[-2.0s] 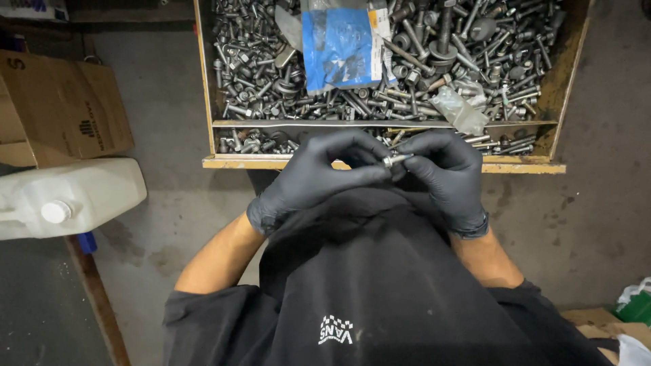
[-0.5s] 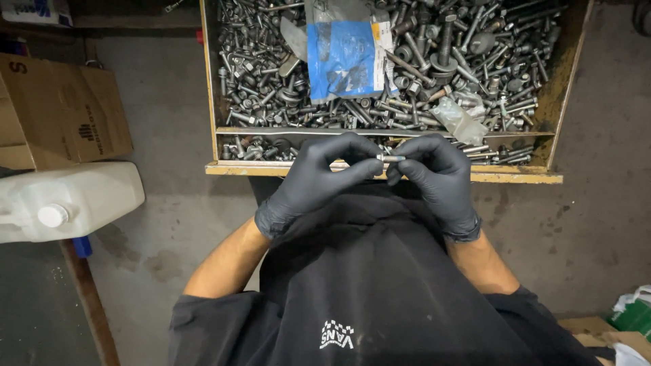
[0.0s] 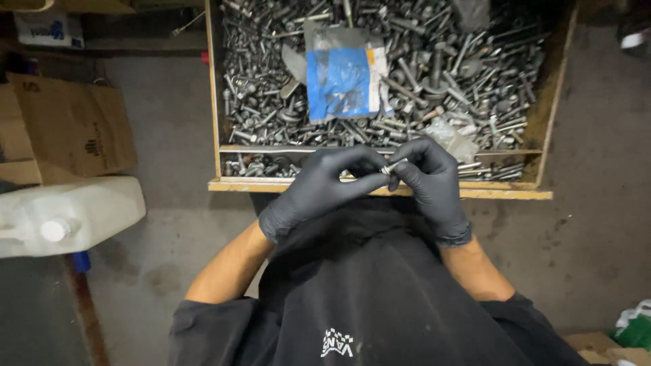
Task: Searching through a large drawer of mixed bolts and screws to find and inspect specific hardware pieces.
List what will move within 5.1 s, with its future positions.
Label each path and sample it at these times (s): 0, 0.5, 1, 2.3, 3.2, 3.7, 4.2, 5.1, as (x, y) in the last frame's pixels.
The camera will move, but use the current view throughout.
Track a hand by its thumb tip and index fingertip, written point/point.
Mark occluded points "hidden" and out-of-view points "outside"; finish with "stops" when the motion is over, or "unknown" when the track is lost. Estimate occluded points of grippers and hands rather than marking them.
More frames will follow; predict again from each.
short silver bolt with blue thread mark: (394, 166) (403, 143) (436, 139) (396, 194) (397, 202) (411, 190) (425, 186) (424, 199)
long grey flange bolt: hidden hidden hidden (365, 197) (369, 203) (377, 194) (383, 200) (383, 201)
left hand: (391, 177)/(391, 163) outside unknown
right hand: (394, 164)/(396, 156) (411, 135)/(411, 133) (436, 141)/(424, 130) (403, 205)/(398, 183) (409, 210)/(406, 166) (422, 204)/(428, 159) (437, 195)/(434, 175) (441, 204)/(429, 187)

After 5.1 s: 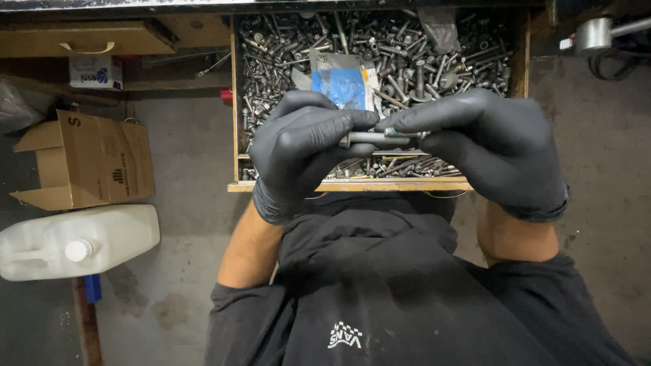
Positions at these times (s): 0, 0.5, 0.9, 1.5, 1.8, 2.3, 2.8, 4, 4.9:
short silver bolt with blue thread mark: (405, 133) (405, 134) (405, 134) (420, 95) (397, 84) hidden hidden hidden hidden
long grey flange bolt: (375, 139) (377, 140) (378, 140) (354, 81) hidden hidden hidden hidden hidden
left hand: (373, 147)/(369, 115) (375, 146)/(368, 122) (376, 145)/(366, 122) (354, 85)/(333, 70) outside (325, 102)/(324, 88) (339, 166)/(337, 172) (353, 168)/(359, 170) (328, 164)/(328, 172)
right hand: (418, 136)/(408, 121) (420, 138)/(410, 120) (417, 138)/(407, 123) (420, 99)/(416, 86) (400, 82)/(396, 70) (380, 30)/outside (403, 160)/(394, 153) (380, 161)/(368, 151) (384, 154)/(371, 145)

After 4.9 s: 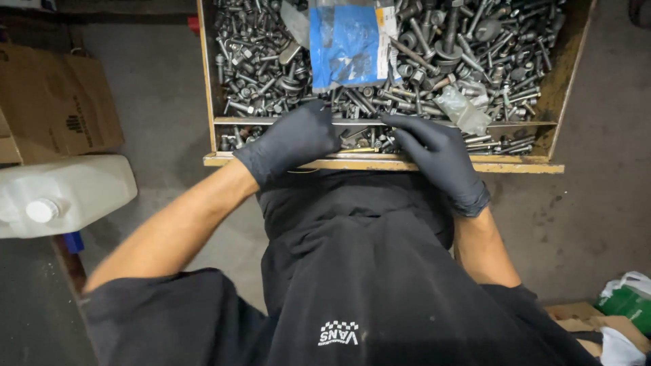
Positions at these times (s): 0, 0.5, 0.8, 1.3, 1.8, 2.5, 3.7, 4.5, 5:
left hand: (325, 133)/(326, 143) (337, 136)/(331, 142) (345, 131)/(336, 140) (288, 142)/(286, 145) (338, 122)/(332, 135) (351, 133)/(348, 125) outside (352, 136)/(348, 142) (361, 135)/(351, 143)
right hand: (397, 131)/(382, 119) (375, 141)/(364, 134) (379, 147)/(367, 140) (384, 150)/(370, 143) (351, 133)/(353, 129) (357, 152)/(357, 127) (399, 106)/(400, 96) (399, 99)/(399, 91) (397, 103)/(395, 96)

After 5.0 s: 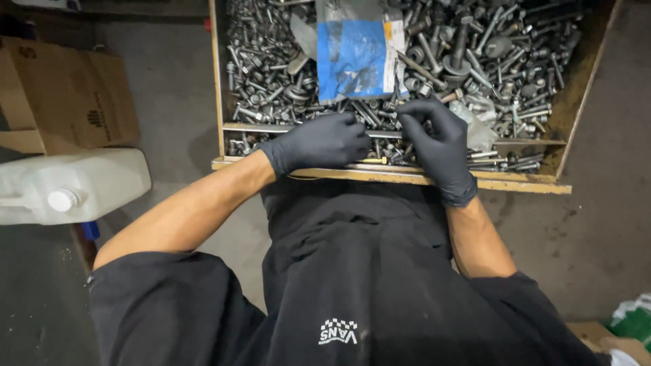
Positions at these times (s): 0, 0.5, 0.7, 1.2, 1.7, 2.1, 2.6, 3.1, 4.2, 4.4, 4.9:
long brass-coloured bolt: (371, 161) (371, 161) (371, 161) (371, 161) (363, 151) (398, 145) (411, 149) (426, 155) stops
stubby silver bolt with washer: hidden hidden hidden hidden hidden hidden hidden hidden (371, 182) (385, 184) (388, 182)
left hand: (364, 144)/(354, 152) (364, 153)/(353, 149) (329, 154)/(321, 140) (333, 150)/(331, 156) (358, 147)/(354, 143) (339, 187)/(338, 161) (319, 187)/(318, 142) (284, 142)/(287, 143) (371, 191)/(365, 174) (380, 194)/(379, 179) (380, 187)/(378, 175)
right hand: (399, 116)/(397, 109) (399, 117)/(396, 112) (398, 116)/(396, 111) (390, 126)/(384, 120) (368, 162)/(364, 142) (407, 156)/(405, 141) (413, 153)/(406, 146) (418, 132)/(410, 128) (370, 183)/(376, 168) (382, 187)/(391, 169) (389, 182)/(397, 168)

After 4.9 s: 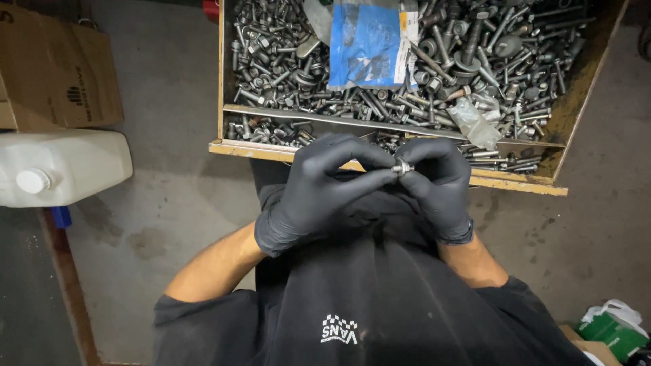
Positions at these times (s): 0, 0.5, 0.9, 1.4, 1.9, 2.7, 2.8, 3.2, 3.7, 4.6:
stubby silver bolt with washer: (402, 169) (398, 169) (392, 156) hidden hidden hidden hidden hidden hidden hidden
left hand: (399, 171)/(399, 157) (395, 168)/(396, 155) (387, 159)/(388, 148) outside (344, 133)/(345, 139) (306, 130)/(307, 125) (324, 139)/(323, 138) (353, 135)/(347, 144) outside (318, 177)/(324, 129)
right hand: (400, 171)/(408, 158) (397, 172)/(407, 157) (391, 159)/(392, 147) (411, 119)/(398, 95) (449, 107)/(437, 87) (345, 179)/(352, 151) (348, 171)/(357, 151) (372, 144)/(371, 128) (386, 138)/(380, 123) (344, 168)/(344, 130)

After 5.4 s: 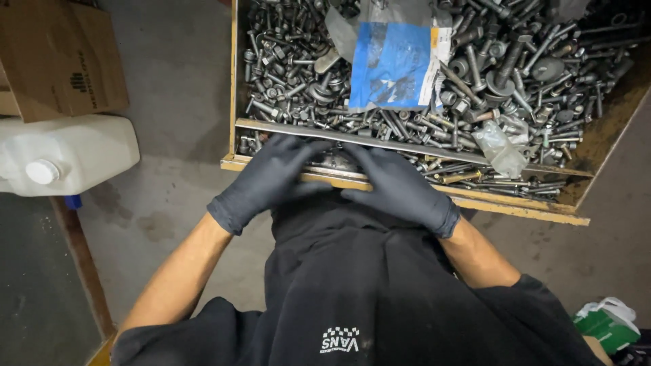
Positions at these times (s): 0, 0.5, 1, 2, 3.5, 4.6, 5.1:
thin silver hex bolt: hidden hidden hidden (392, 189) (453, 259) hidden hidden
small silver screw: hidden hidden hidden hidden hidden (428, 183) (446, 172)
left hand: (326, 189)/(329, 145) (342, 147)/(334, 146) (350, 148)/(340, 144) (392, 171)/(410, 148) (453, 283)/(441, 254) unknown
right hand: (344, 198)/(342, 145) (348, 199)/(355, 166) (350, 200)/(356, 170) (403, 208)/(418, 176) (458, 255)/(451, 235) (437, 165)/(421, 169) (457, 157)/(440, 155)

